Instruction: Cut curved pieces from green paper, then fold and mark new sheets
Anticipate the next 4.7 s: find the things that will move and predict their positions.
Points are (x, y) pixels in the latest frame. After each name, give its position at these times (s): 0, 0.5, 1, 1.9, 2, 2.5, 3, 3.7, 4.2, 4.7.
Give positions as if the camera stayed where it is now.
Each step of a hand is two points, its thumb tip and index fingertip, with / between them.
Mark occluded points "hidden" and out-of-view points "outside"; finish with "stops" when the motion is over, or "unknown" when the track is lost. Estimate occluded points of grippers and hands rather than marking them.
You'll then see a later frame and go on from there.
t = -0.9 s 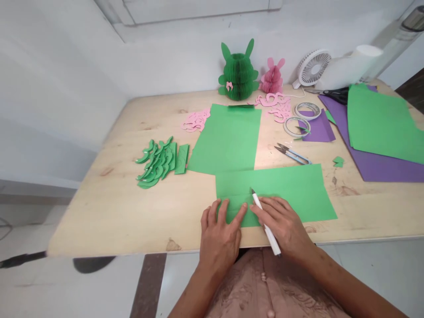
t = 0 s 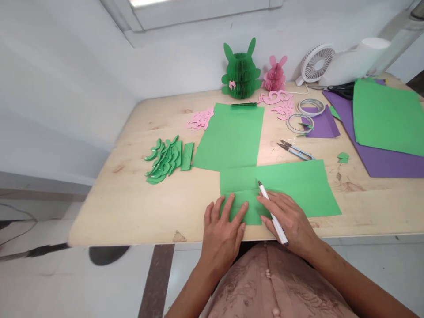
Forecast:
white pen: (272, 213) (272, 214) (271, 215) (270, 216) (271, 216) (270, 216) (270, 216) (269, 215) (269, 215) (286, 210)
right hand: (265, 215)/(255, 199) (264, 217)/(255, 201) (264, 218)/(254, 202) (262, 219)/(253, 203) (262, 219)/(253, 203) (262, 220)/(254, 204) (261, 219)/(254, 204) (261, 219)/(254, 204) (262, 219)/(254, 205) (275, 213)/(268, 194)

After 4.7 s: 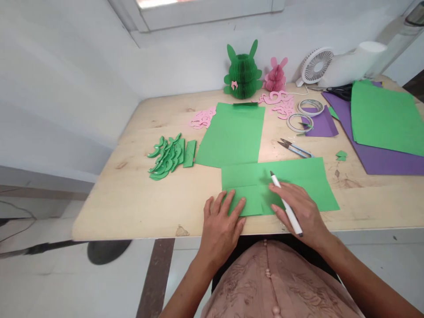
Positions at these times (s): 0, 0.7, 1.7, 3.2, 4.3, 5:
white pen: (286, 203) (337, 186) (333, 190) (250, 217) stops
long creased green paper strip: (276, 187) (274, 186) (266, 196) (236, 195) stops
small green paper rectangle template: (242, 201) (243, 201) (218, 197) (233, 206) stops
left hand: (241, 217)/(245, 201) (234, 213)/(243, 202) (209, 220)/(213, 200) (233, 222)/(235, 207) (212, 224)/(223, 215) (216, 226)/(221, 218)
right hand: (276, 207)/(269, 188) (322, 188)/(319, 171) (320, 190)/(316, 172) (247, 217)/(234, 211) (245, 220)/(235, 217) (245, 219)/(237, 215)

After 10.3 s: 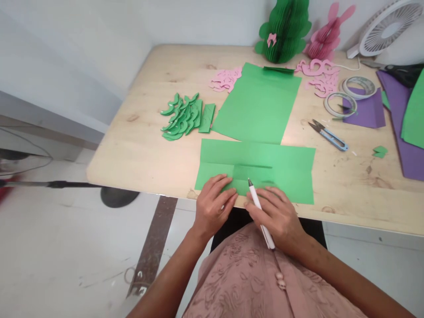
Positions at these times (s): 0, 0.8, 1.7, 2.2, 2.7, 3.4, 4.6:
white pen: (261, 215) (279, 201) (279, 201) (280, 199) (279, 199) (279, 200) (276, 201)
left hand: (234, 196)/(237, 194) (233, 195)/(237, 194) (233, 195)/(236, 194) (233, 195)/(237, 193) (233, 195)/(236, 193) (246, 195)/(238, 195) (245, 195)/(239, 195)
right hand: (255, 211)/(245, 206) (273, 199)/(264, 193) (273, 200)/(263, 192) (273, 199)/(264, 192) (275, 199)/(265, 191) (273, 199)/(265, 192) (270, 199)/(260, 194)

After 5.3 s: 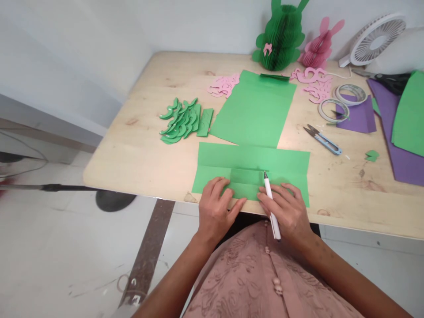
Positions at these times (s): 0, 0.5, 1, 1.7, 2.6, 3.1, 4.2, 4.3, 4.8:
white pen: (272, 206) (272, 206) (273, 207) (273, 207) (277, 189) (260, 179) stops
left hand: (242, 198)/(236, 198) (240, 196)/(235, 198) (240, 195)/(242, 184) (239, 194)/(245, 181) stops
right hand: (268, 204)/(257, 198) (268, 204)/(256, 198) (267, 203)/(257, 198) (268, 204)/(257, 199) (263, 183)/(252, 172) (243, 173)/(238, 172) stops

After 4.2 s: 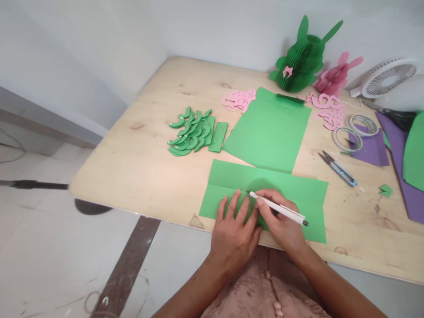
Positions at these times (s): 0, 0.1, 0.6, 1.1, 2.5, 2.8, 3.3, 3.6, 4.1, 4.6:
white pen: (278, 208) (278, 208) (278, 209) (281, 211) (296, 217) (300, 217) (306, 220) (309, 222) (314, 225) (319, 227)
right hand: (260, 200)/(254, 199) (260, 200)/(254, 199) (261, 201)/(255, 199) (263, 202)/(257, 201) (278, 206)/(272, 204) (282, 207)/(275, 205) (288, 209)/(281, 206) (290, 210)/(284, 207) (296, 212)/(289, 209) (302, 214)/(294, 211)

